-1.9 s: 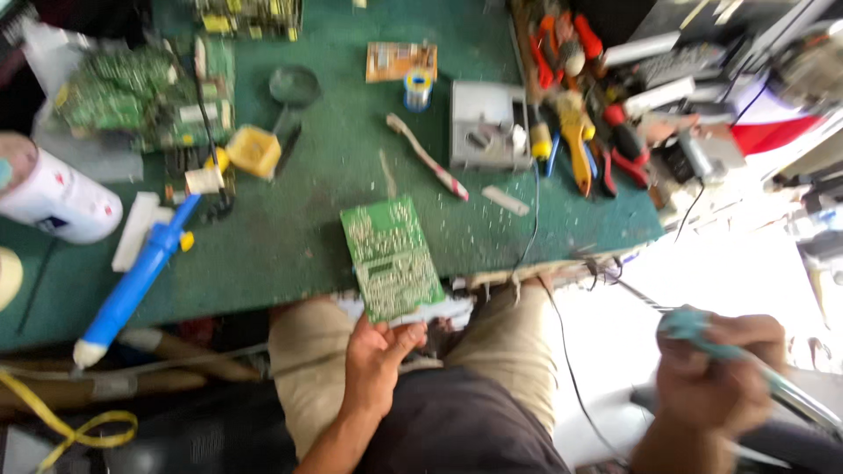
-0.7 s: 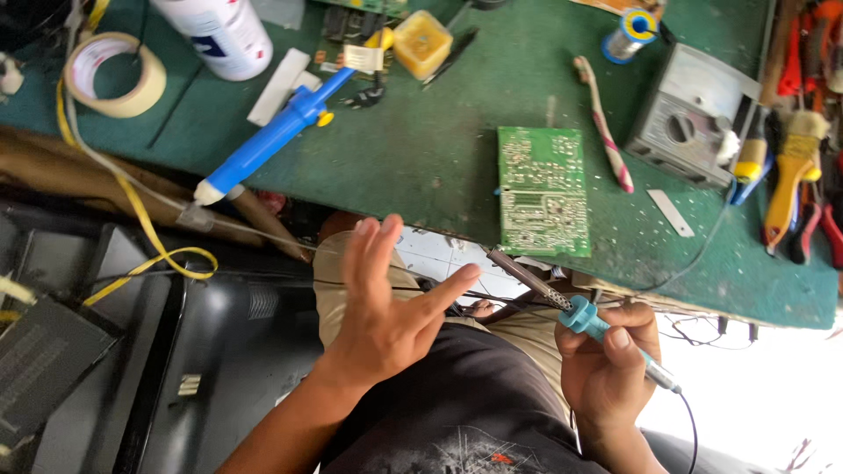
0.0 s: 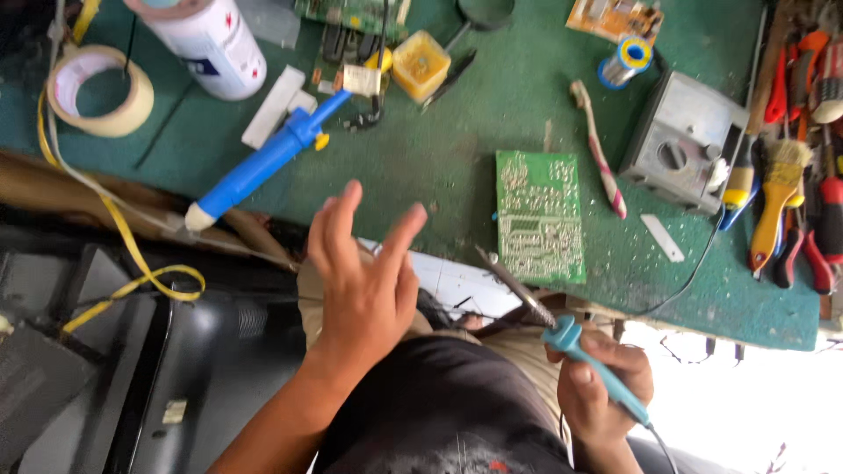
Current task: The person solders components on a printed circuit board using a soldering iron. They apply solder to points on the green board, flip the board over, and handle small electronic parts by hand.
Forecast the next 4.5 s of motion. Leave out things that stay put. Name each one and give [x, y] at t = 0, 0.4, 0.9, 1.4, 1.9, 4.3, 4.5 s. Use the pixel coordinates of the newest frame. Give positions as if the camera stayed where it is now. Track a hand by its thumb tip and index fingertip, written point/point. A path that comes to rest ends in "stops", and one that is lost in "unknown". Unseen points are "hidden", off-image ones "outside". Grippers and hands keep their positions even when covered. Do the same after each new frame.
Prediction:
soldering iron with light blue handle: [562, 336] [554, 346] [541, 345] [535, 346] [562, 368] hidden [578, 292]
left hand: [400, 265]/[422, 224] [406, 269]/[425, 231] [409, 266]/[439, 241] [441, 259]/[415, 262] [392, 229]/[392, 209] unknown
right hand: [582, 376]/[591, 353] [560, 384]/[576, 368] [540, 382]/[549, 377] [535, 389]/[539, 384] [559, 407]/[574, 399] unknown

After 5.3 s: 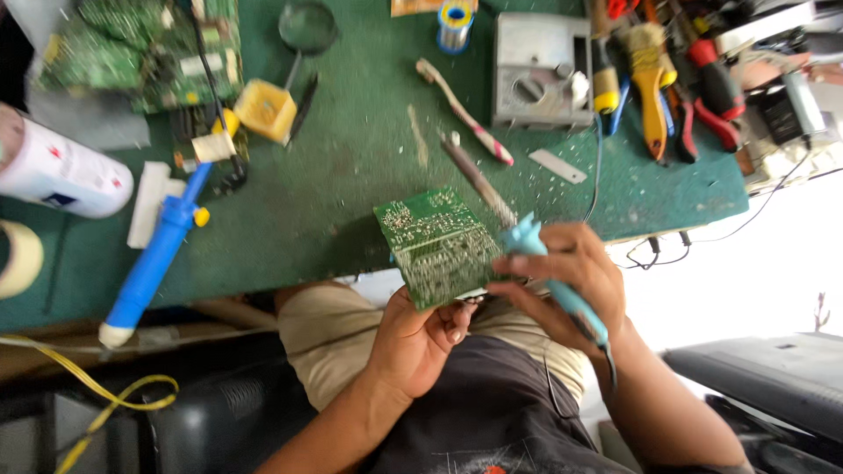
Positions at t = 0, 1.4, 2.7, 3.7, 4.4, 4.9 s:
soldering iron with light blue handle: [523, 238] [557, 336] [555, 335] [547, 336] stops
left hand: [446, 295]/[458, 294] [461, 315]/[469, 297] [464, 317]/[471, 296] [458, 312]/[471, 300] [455, 314]/[470, 303] [451, 312]/[470, 307]
right hand: [501, 288]/[514, 265] [575, 359]/[582, 345] [573, 356]/[577, 343] [558, 356]/[565, 342] stops

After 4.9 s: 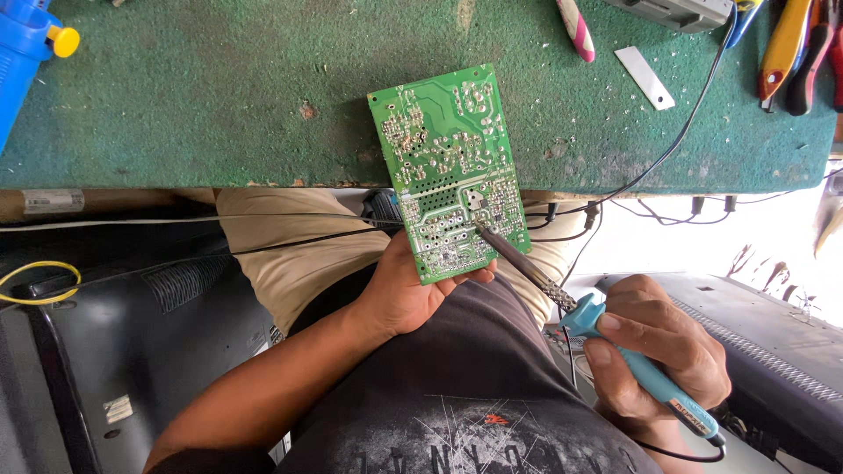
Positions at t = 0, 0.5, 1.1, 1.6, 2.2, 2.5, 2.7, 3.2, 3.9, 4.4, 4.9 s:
left hand: [455, 255]/[476, 249] [457, 256]/[477, 250] [455, 254]/[476, 248] [454, 253]/[475, 247] [449, 250]/[472, 242] [450, 252]/[469, 243] [448, 249]/[472, 237] [447, 246]/[468, 236] stops

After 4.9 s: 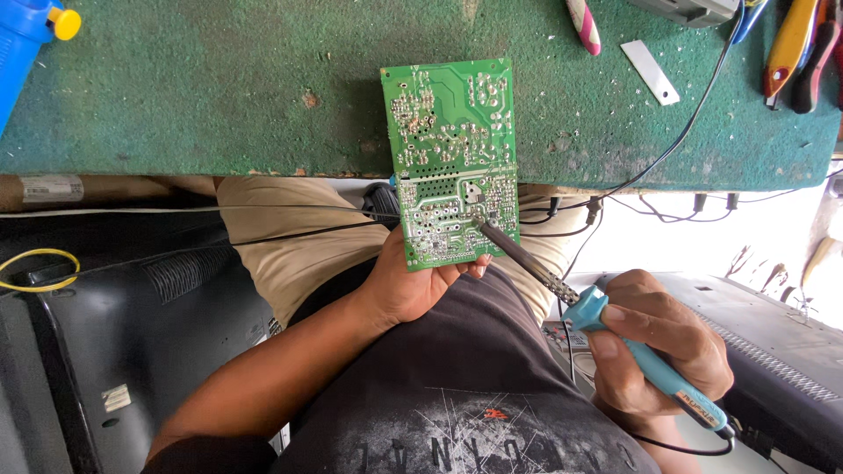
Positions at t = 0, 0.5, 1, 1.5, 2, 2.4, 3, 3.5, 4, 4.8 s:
green and brown circuit board: [450, 165] [450, 163] [451, 162] [451, 162] [453, 150] [452, 156] [477, 144] [493, 120] [565, 45] outside
soldering iron with light blue handle: [586, 308] [581, 303] [585, 305] [586, 303] [626, 316] [643, 255] [636, 209] [691, 155] [800, 89] outside
small cylindrical capacitor: hidden hidden hidden hidden hidden hidden hidden [378, 188] [290, 62] [228, 23]
left hand: [445, 235]/[467, 233] [446, 231]/[469, 229] [444, 227]/[470, 223] [441, 226]/[467, 224] [429, 220]/[453, 221] [402, 217]/[433, 212] [404, 225]/[422, 217] [376, 220]/[379, 193] [266, 95]/[257, 70] [235, 47]/[220, 42]
right hand: [605, 333]/[620, 326] [597, 330]/[609, 319] [599, 332]/[615, 321] [599, 328]/[615, 320] [656, 345]/[660, 340] [655, 277]/[646, 265] [555, 232]/[599, 255] [585, 195]/[668, 213] [678, 110]/[782, 144] [762, 36]/[820, 61]

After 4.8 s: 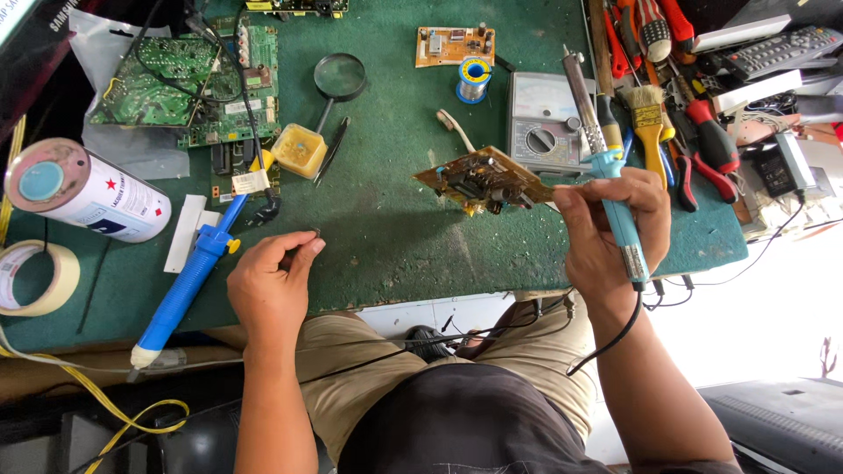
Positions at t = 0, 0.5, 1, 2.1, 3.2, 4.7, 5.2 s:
green and brown circuit board: [485, 180] [476, 146] [461, 158] [441, 274] [431, 255] [430, 285] [443, 260]
soldering iron with light blue handle: [606, 165] [582, 95] [557, 113] [483, 339] [505, 206] [486, 279] [523, 239]
left hand: [319, 243]/[312, 242] [313, 242]/[315, 235] [311, 244]/[313, 233] [463, 347]/[455, 343] [399, 289]/[414, 289] [412, 334]/[428, 331] [465, 298]/[436, 291]
right hand: [572, 193]/[608, 197] [551, 130]/[581, 123] [525, 145]/[553, 142] [445, 360]/[457, 364] [474, 264]/[505, 232] [464, 342]/[486, 305] [496, 289]/[533, 268]

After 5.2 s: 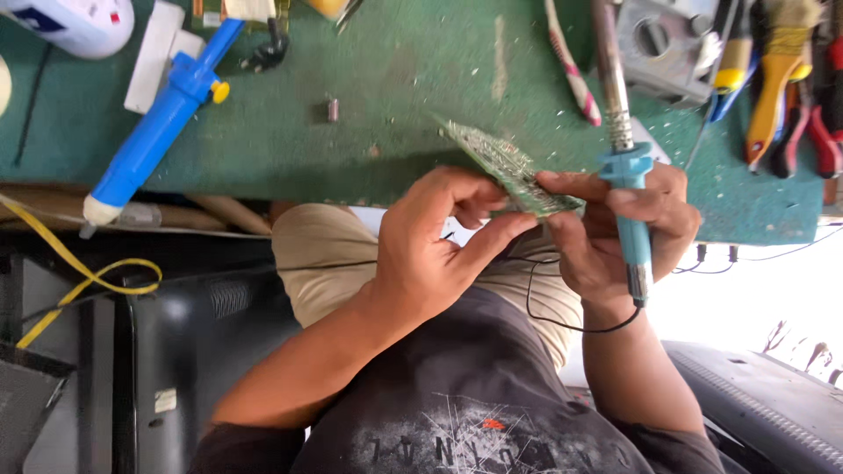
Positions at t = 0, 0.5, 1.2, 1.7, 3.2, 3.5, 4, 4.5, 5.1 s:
green and brown circuit board: [507, 171] [522, 165] [524, 161] [518, 150] hidden [472, 162] [490, 149] [483, 152] [487, 184]
soldering iron with light blue handle: [626, 166] [644, 154] [636, 169] [655, 178] outside outside hidden hidden hidden
flat metal cutter blade: [648, 140] [648, 140] [648, 140] [648, 140] [648, 140] [648, 140] [644, 132] [638, 139] [622, 194]
left hand: [525, 228]/[490, 210] [570, 212]/[461, 91] [551, 213]/[485, 78] [539, 207]/[487, 23] unknown
right hand: [560, 223]/[629, 209] [585, 203]/[642, 201] [575, 218]/[630, 210] [581, 240]/[648, 217] outside outside [651, 144]/[650, 147] [644, 153]/[648, 144] [629, 214]/[638, 198]

